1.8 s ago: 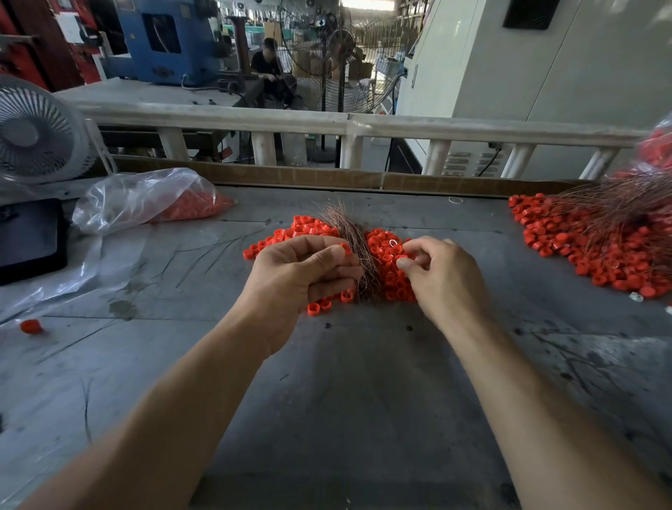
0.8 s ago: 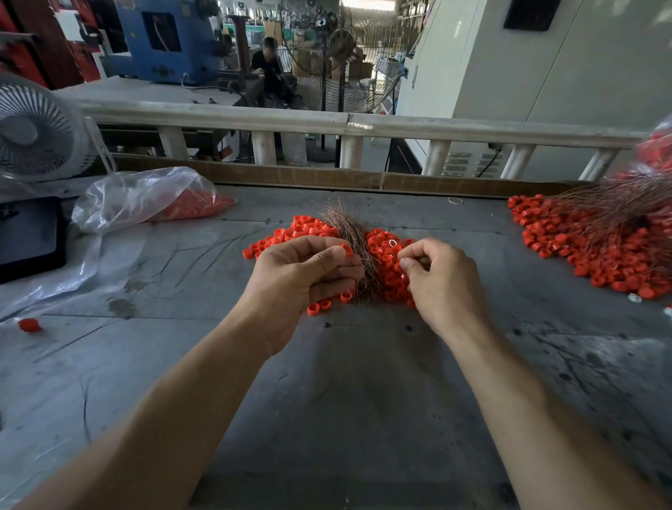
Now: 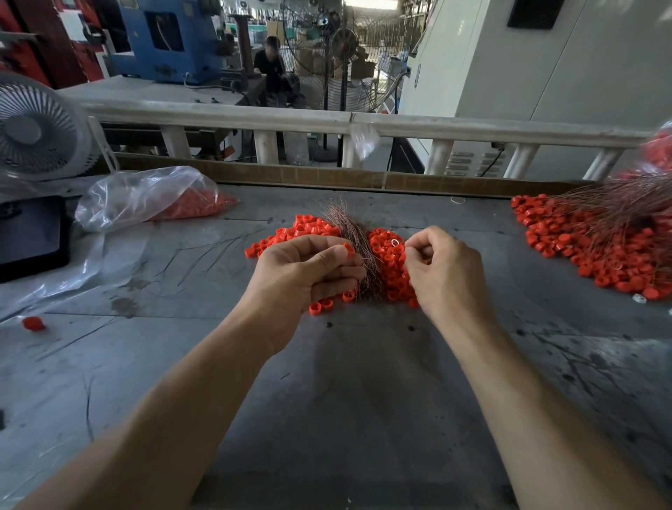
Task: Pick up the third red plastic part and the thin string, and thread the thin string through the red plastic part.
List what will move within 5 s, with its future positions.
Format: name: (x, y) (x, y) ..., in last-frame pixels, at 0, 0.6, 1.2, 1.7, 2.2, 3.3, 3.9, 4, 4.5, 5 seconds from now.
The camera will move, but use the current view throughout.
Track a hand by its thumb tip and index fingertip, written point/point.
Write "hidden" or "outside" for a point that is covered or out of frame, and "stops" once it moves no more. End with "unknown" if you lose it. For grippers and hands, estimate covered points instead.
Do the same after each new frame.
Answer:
small red plastic insert: hidden hidden hidden hidden (402, 252) (358, 250) (356, 250) (356, 250) hidden hidden
right hand: (412, 247)/(407, 253) (399, 252)/(397, 248) (408, 242)/(404, 250) (394, 251)/(395, 250) (396, 257)/(402, 252) (359, 255)/(358, 246) (359, 253)/(355, 247) (358, 254)/(354, 247) (354, 256)/(353, 247) (350, 258)/(349, 248)

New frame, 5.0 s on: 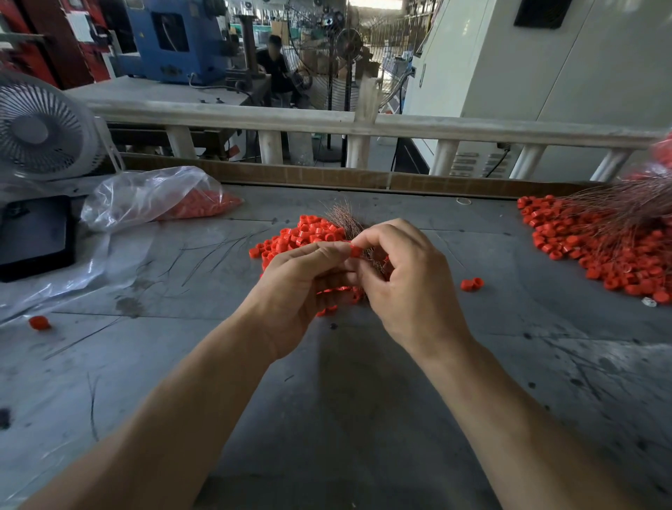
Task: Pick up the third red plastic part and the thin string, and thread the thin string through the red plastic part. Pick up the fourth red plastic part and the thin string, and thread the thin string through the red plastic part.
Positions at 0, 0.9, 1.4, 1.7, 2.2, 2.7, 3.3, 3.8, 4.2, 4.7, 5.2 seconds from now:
thin copper-colored string: hidden hidden hidden hidden hidden (336, 244) (287, 210) (389, 234) (448, 249) hidden hidden
left hand: (344, 250)/(355, 253) (342, 252)/(358, 257) (347, 248)/(357, 259) (348, 249)/(357, 256) (344, 249)/(354, 252) (337, 243)/(345, 244) (334, 244)/(328, 245) (316, 234)/(320, 231) (314, 249)/(324, 246) (318, 254)/(328, 255) (363, 278)/(354, 267)
right hand: (356, 260)/(355, 250) (344, 261)/(350, 250) (359, 251)/(365, 248) (356, 251)/(364, 247) (352, 249)/(357, 243) (351, 253)/(349, 240) (350, 266)/(345, 258) (408, 240)/(404, 233) (463, 268)/(459, 262) (415, 258)/(413, 256) (380, 269)/(374, 258)

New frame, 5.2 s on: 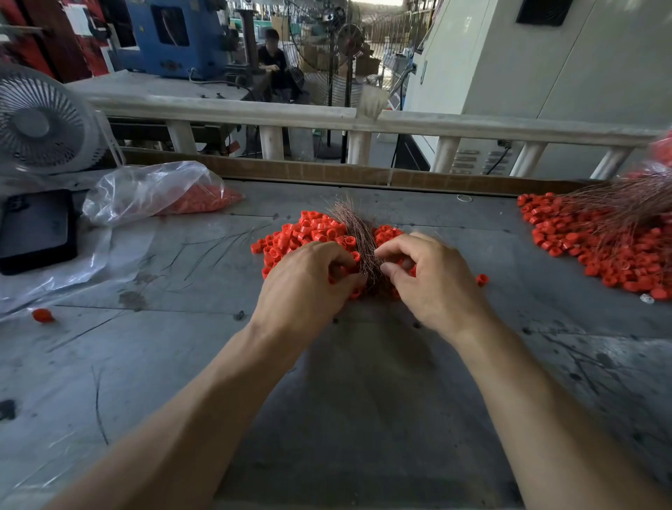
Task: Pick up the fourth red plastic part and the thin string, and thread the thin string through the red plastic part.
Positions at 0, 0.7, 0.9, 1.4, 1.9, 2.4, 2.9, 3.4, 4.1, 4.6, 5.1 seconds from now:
thin copper-colored string: hidden hidden hidden hidden (375, 251) (430, 262) (372, 257) (358, 264) (385, 254) (372, 243) (370, 244)
left hand: (365, 273)/(356, 263) (366, 267)/(362, 265) (380, 279)/(368, 267) (367, 266)/(364, 262) (373, 275)/(364, 266) (367, 267)/(363, 260) (366, 263)/(367, 268) (338, 257)/(342, 260) (329, 270)/(324, 260) (357, 256)/(358, 238) (357, 255)/(362, 234)
right hand: (382, 264)/(376, 254) (387, 266)/(380, 253) (390, 265)/(382, 253) (372, 271)/(363, 258) (382, 249)/(380, 251) (442, 204)/(433, 199) (375, 262)/(370, 252) (365, 267)/(368, 275) (390, 250)/(389, 256) (379, 239)/(373, 241) (373, 243)/(371, 247)

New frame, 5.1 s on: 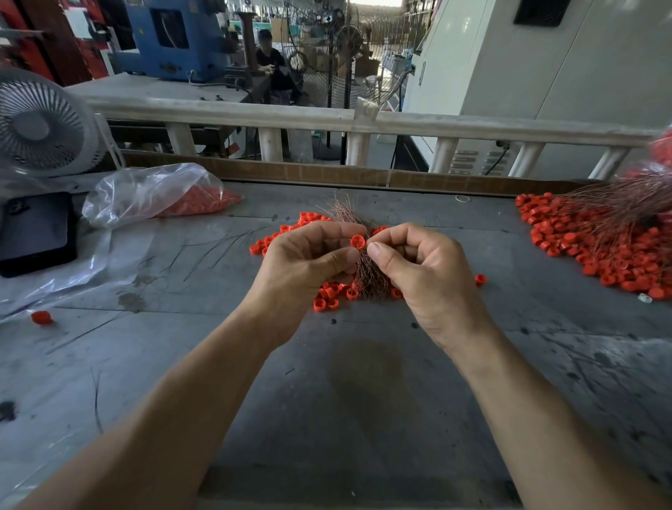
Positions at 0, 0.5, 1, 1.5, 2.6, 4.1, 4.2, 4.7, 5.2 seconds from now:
thin copper-colored string: (366, 245) (367, 246) (371, 249) (368, 254) (357, 256) hidden hidden hidden hidden
left hand: (354, 256)/(359, 235) (356, 256)/(361, 234) (350, 253)/(362, 233) (347, 242)/(357, 233) (343, 244)/(350, 238) (354, 250)/(358, 244) (355, 252)/(359, 244) (356, 255)/(361, 246) (355, 253)/(362, 250)
right hand: (370, 244)/(368, 249) (369, 246)/(370, 253) (376, 248)/(373, 257) (375, 252)/(362, 251) (432, 270)/(436, 271) (373, 247)/(375, 241) (370, 249)/(371, 242) (368, 254)/(365, 246) (365, 257)/(363, 247)

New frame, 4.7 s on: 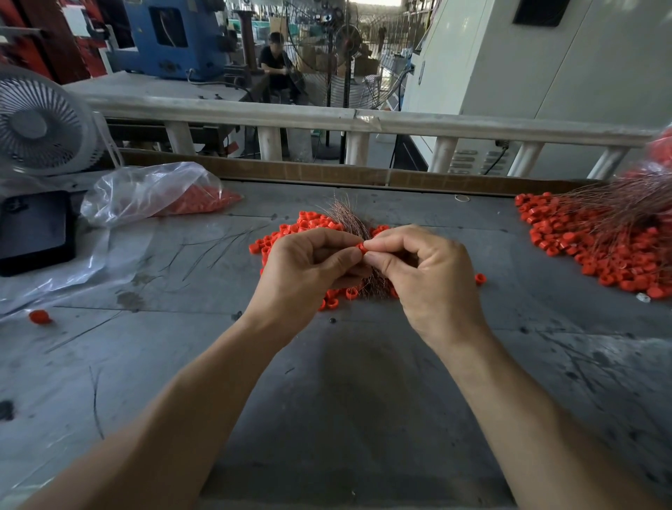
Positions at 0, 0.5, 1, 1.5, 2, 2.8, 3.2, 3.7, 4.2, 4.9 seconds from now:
left hand: (355, 256)/(359, 247) (354, 253)/(361, 251) (349, 247)/(359, 253) (348, 254)/(356, 258) (347, 256)/(357, 267) (345, 254)/(360, 271) (346, 251)/(359, 264) (350, 261)/(360, 270) (349, 256)/(359, 262) (349, 253)/(362, 258)
right hand: (366, 254)/(364, 246) (363, 258)/(361, 247) (363, 250)/(362, 246) (353, 259)/(359, 256) (353, 257)/(360, 260) (352, 261)/(363, 264) (349, 259)/(357, 252) (354, 265)/(353, 256) (354, 261)/(354, 249) (361, 253)/(366, 248)

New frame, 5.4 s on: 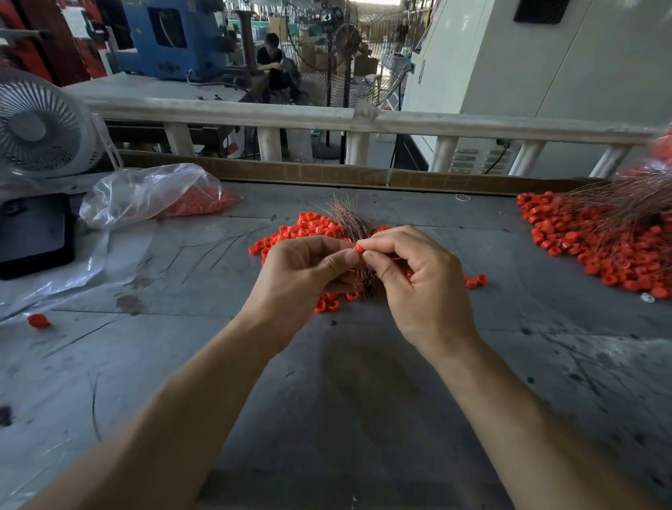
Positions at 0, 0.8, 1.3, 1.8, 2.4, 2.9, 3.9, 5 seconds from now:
small red plastic insert: hidden hidden hidden (359, 248) (369, 243) (374, 242) (374, 321) (374, 321)
left hand: (351, 256)/(355, 256) (351, 252)/(355, 252) (350, 256)/(359, 258) (344, 262)/(356, 258) (350, 260)/(362, 251) (350, 257)/(362, 250) (350, 259)/(364, 255) (353, 261)/(363, 243)
right hand: (370, 252)/(362, 248) (356, 262)/(359, 248) (365, 254)/(364, 247) (367, 246)/(362, 246) (378, 242)/(370, 237) (383, 239)/(374, 235) (373, 262)/(369, 257) (371, 255)/(368, 259)

